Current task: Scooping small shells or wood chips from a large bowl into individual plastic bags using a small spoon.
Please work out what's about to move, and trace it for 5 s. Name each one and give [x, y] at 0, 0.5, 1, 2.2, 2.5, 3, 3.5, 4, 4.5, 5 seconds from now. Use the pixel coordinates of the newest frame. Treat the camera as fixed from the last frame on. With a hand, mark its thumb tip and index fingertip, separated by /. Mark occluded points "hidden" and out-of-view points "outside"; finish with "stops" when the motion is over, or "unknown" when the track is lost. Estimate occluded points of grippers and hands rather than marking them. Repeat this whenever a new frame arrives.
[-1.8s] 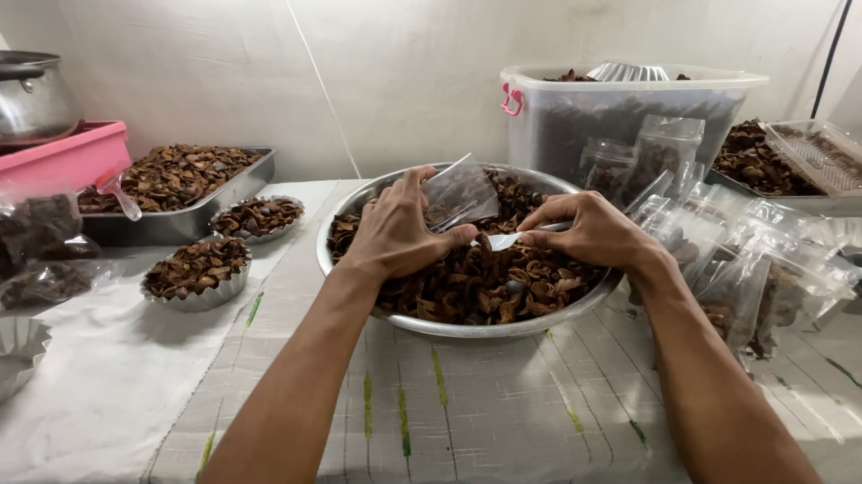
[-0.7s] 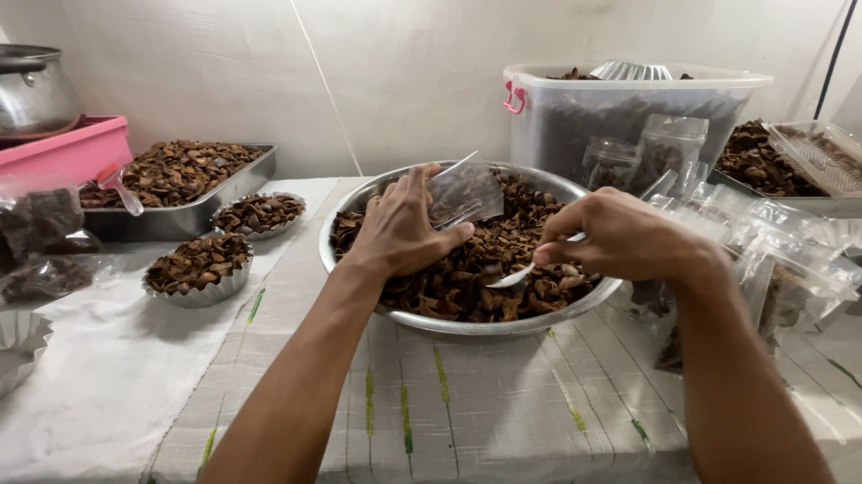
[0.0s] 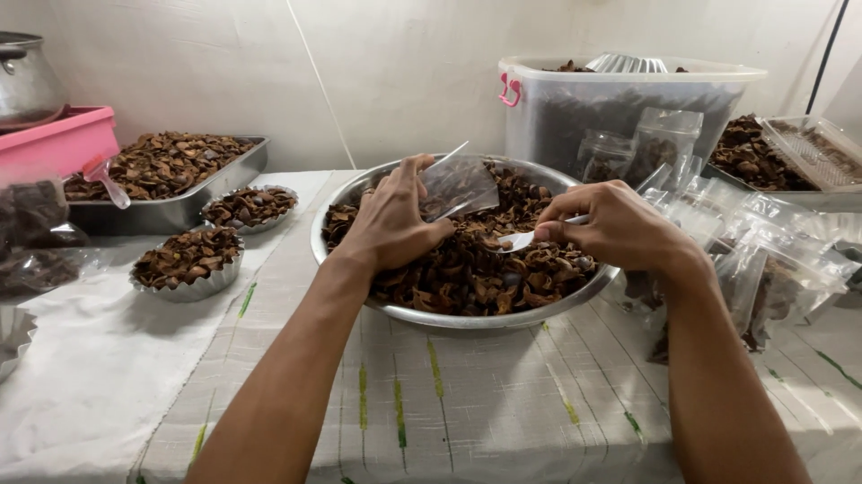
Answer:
small white plastic spoon: [529, 238] [543, 183] [506, 188] [477, 199] [482, 181] [561, 143] [587, 239] [540, 222] [537, 225] [518, 235]
left hand: [450, 226]/[429, 164] [446, 230]/[437, 165] [446, 219]/[426, 159] [461, 227]/[445, 177] [462, 234]/[446, 177] [452, 231]/[439, 185] [442, 213]/[432, 180] [452, 224]/[424, 169] [457, 224]/[427, 162] [453, 222]/[426, 162]
right hand: [535, 232]/[540, 240] [546, 181]/[554, 184] [519, 189]/[520, 187] [491, 204]/[487, 205] [496, 190]/[487, 184] [574, 150]/[567, 144] [595, 231]/[596, 241] [555, 220]/[537, 222] [547, 221]/[545, 233] [524, 233]/[518, 243]

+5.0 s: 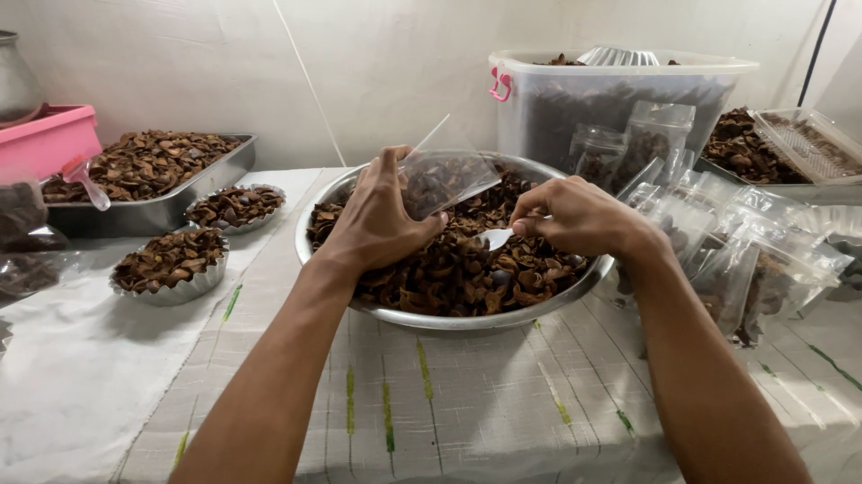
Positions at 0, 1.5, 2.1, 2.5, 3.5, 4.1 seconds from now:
small white plastic spoon: [509, 233] [558, 198] [517, 225] [551, 182] [532, 209] [508, 238]
right hand: [515, 230]/[509, 240] [562, 198]/[564, 202] [521, 218]/[513, 231] [553, 181]/[548, 196] [539, 206]/[536, 210] [508, 233]/[504, 242]

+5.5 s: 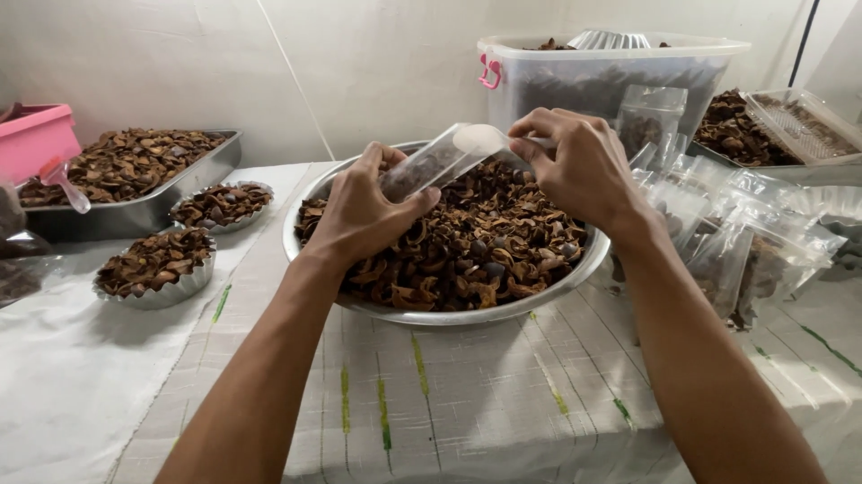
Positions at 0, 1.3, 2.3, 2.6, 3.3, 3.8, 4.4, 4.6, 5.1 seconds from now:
small white plastic spoon: [500, 140] [490, 142] [522, 231] [500, 212] [500, 217] [492, 228] [497, 229] [493, 234] [495, 225]
left hand: [436, 197]/[412, 167] [444, 221]/[417, 153] [434, 208]/[400, 148] stops
right hand: [511, 147]/[510, 144] [505, 151]/[498, 160] [528, 222]/[528, 238] [508, 212]/[510, 214] [505, 212]/[504, 214] [497, 224]/[499, 225] [502, 226]/[502, 227] [496, 228]/[497, 230] [498, 220]/[497, 219]

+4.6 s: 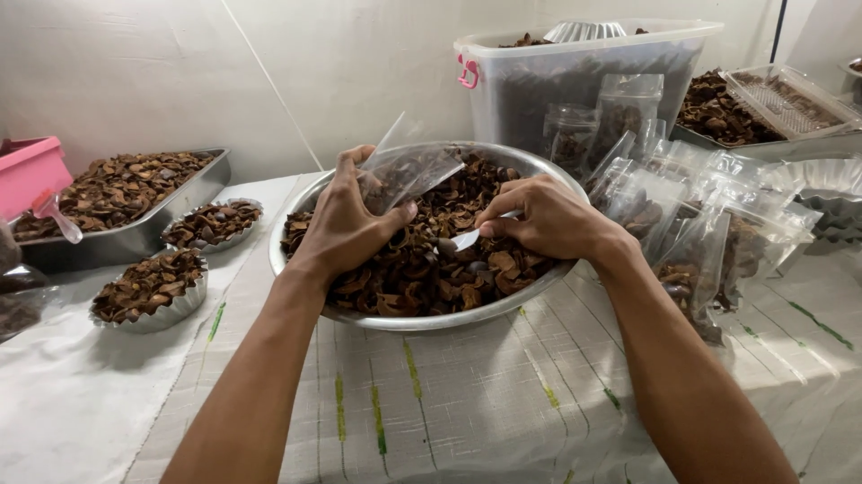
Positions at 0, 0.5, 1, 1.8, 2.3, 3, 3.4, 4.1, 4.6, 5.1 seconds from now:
small white plastic spoon: [475, 235] [476, 226] [480, 226] [485, 238] [477, 235] [484, 218] [486, 215] [503, 145] [457, 140] [531, 205]
right hand: [477, 229]/[479, 231] [479, 221]/[479, 220] [485, 217]/[484, 224] [496, 224]/[501, 232] [483, 229]/[487, 231] [486, 215]/[488, 215] [488, 211]/[490, 213] [505, 148]/[508, 143] [462, 148]/[462, 129] [537, 202]/[532, 207]

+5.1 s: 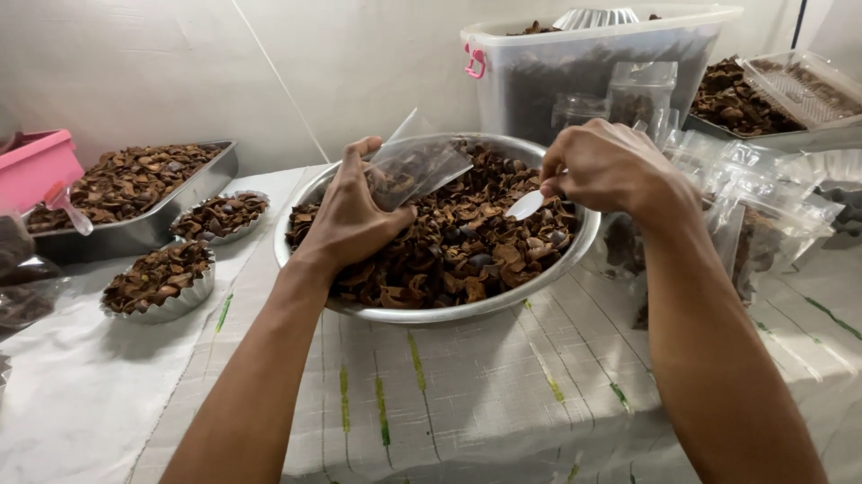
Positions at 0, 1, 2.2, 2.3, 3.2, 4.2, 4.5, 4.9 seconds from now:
small white plastic spoon: [539, 196] [494, 205] [491, 196] [493, 192] [452, 124] [486, 190] [477, 200] [476, 194]
right hand: [545, 193]/[540, 198] [502, 199]/[499, 206] [498, 198]/[496, 202] [505, 188]/[502, 197] [466, 130]/[464, 112] [490, 195]/[495, 190] [482, 200]/[484, 201] [483, 198]/[485, 199]

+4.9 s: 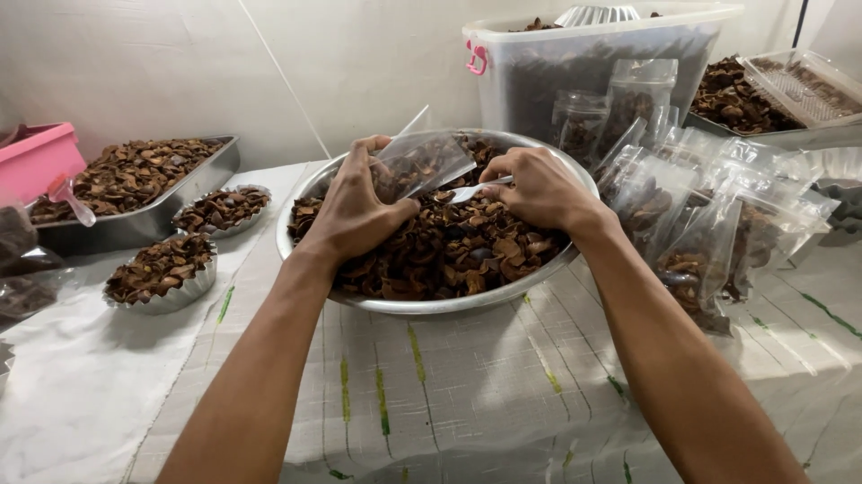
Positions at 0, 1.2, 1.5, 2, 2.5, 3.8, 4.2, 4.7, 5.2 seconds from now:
small white plastic spoon: [477, 188] [508, 133] [491, 128] [495, 188] [492, 197] [492, 196] [482, 192] [472, 188] [473, 189]
right hand: [483, 193]/[486, 193] [512, 142]/[514, 133] [501, 135]/[500, 122] [502, 191]/[504, 184] [500, 200]/[503, 196] [501, 199]/[498, 196] [500, 196]/[492, 195] [495, 189]/[480, 187] [495, 193]/[479, 189]

